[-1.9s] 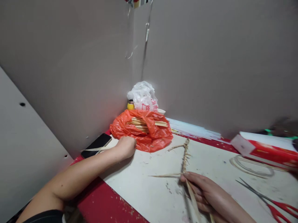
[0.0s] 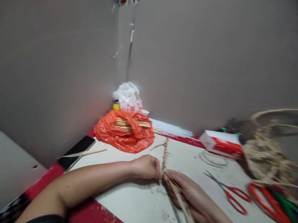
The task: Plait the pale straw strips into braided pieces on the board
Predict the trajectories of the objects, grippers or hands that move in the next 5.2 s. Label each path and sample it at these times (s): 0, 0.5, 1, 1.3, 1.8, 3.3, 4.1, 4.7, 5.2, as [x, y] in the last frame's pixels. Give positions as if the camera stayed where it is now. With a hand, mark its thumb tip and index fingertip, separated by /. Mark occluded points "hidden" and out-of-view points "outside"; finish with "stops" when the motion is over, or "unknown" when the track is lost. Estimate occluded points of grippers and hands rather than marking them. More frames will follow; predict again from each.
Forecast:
braided straw piece: [164, 163] [165, 161] [166, 162] [166, 161] [166, 160] [165, 160] [166, 160] [167, 161] [170, 159]
wide pale straw strip: [84, 153] [84, 153] [84, 153] [84, 153] [84, 153] [84, 153] [113, 167] [153, 187] [163, 192]
thin straw sliver: hidden hidden [139, 185] [146, 186] [158, 189] [158, 167] [127, 163] stops
left hand: [162, 179]/[158, 175] [164, 178]/[160, 174] [168, 177]/[163, 171] [167, 174]/[163, 172] [163, 168]/[161, 172] [153, 166]/[156, 167] [105, 150]/[105, 152] [163, 164]/[156, 161] [171, 167]/[165, 167]

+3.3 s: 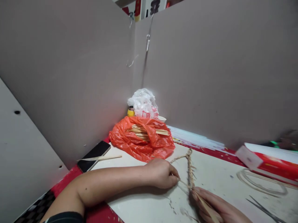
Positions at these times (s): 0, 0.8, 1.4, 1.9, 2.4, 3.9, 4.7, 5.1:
braided straw piece: [190, 175] [192, 176] [193, 176] [197, 175] stops
wide pale straw strip: [100, 158] [130, 176] [180, 206] [194, 215] outside outside [160, 172] outside
thin straw sliver: [182, 182] [145, 171] stops
left hand: [175, 181]/[179, 182] [121, 156]/[121, 158] [189, 180]/[179, 175] [200, 185]/[191, 183] [201, 186]/[186, 182] [189, 188]/[184, 188] [140, 106]/[138, 106] [161, 152]/[157, 151]

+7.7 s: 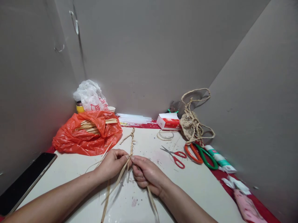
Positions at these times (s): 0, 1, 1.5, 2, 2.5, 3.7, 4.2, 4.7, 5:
left hand: [130, 157]/[130, 166] [126, 162]/[125, 169] [128, 160]/[125, 167] [130, 161]/[125, 161] [128, 158]/[125, 160] [128, 162]/[127, 169] [131, 167]/[133, 160] [124, 154]/[126, 154] [131, 161]/[132, 167]

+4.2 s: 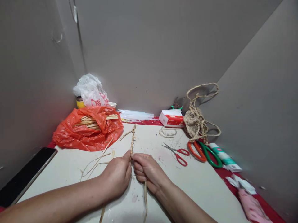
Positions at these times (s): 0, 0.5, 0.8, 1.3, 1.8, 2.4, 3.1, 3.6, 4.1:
left hand: [131, 163]/[134, 156] [125, 150]/[127, 150] [131, 157]/[133, 163] [132, 153]/[129, 160] [132, 153]/[129, 158] [132, 153]/[127, 161] [135, 157]/[131, 164] [133, 152]/[128, 157] [131, 160]/[131, 165]
right hand: [131, 155]/[139, 163] [130, 157]/[131, 160] [132, 157]/[134, 162] [131, 154]/[136, 161] [131, 156]/[133, 162] [135, 159]/[138, 169] [130, 166]/[130, 173] [135, 148]/[136, 156] [130, 156]/[138, 167]

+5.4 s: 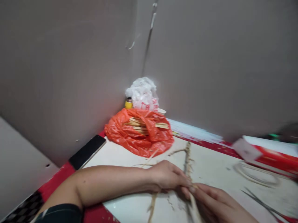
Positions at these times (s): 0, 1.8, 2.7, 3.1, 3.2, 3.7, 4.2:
braided straw piece: [188, 169] hidden hidden [189, 178] [189, 176] [193, 171] [194, 173]
wide pale straw strip: [153, 204] [151, 207] [149, 172] [154, 154] [149, 144] [267, 197] [218, 221]
right hand: [185, 188]/[190, 200] [159, 169]/[160, 166] [148, 151]/[155, 153] [151, 138]/[148, 136] [154, 135]/[148, 133] [213, 140]/[214, 148] [202, 193]/[208, 199]

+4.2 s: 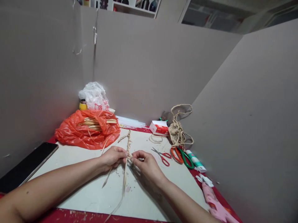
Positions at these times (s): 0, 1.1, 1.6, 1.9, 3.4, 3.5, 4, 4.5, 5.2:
wide pale straw strip: [139, 170] [134, 162] [145, 181] [147, 185] hidden hidden hidden hidden hidden
left hand: [130, 155]/[127, 157] [128, 153]/[126, 156] [130, 155]/[127, 157] [131, 156]/[129, 159] [129, 156]/[128, 155] [128, 156]/[127, 155] [128, 155]/[128, 155] [128, 155]/[130, 158] [131, 160]/[132, 163]
right hand: [131, 158]/[134, 160] [128, 153]/[131, 156] [127, 157]/[130, 164] [131, 162]/[132, 166] [125, 154]/[128, 163] [124, 155]/[128, 163] [127, 156]/[129, 162] [127, 156]/[129, 162] [127, 157]/[131, 162]

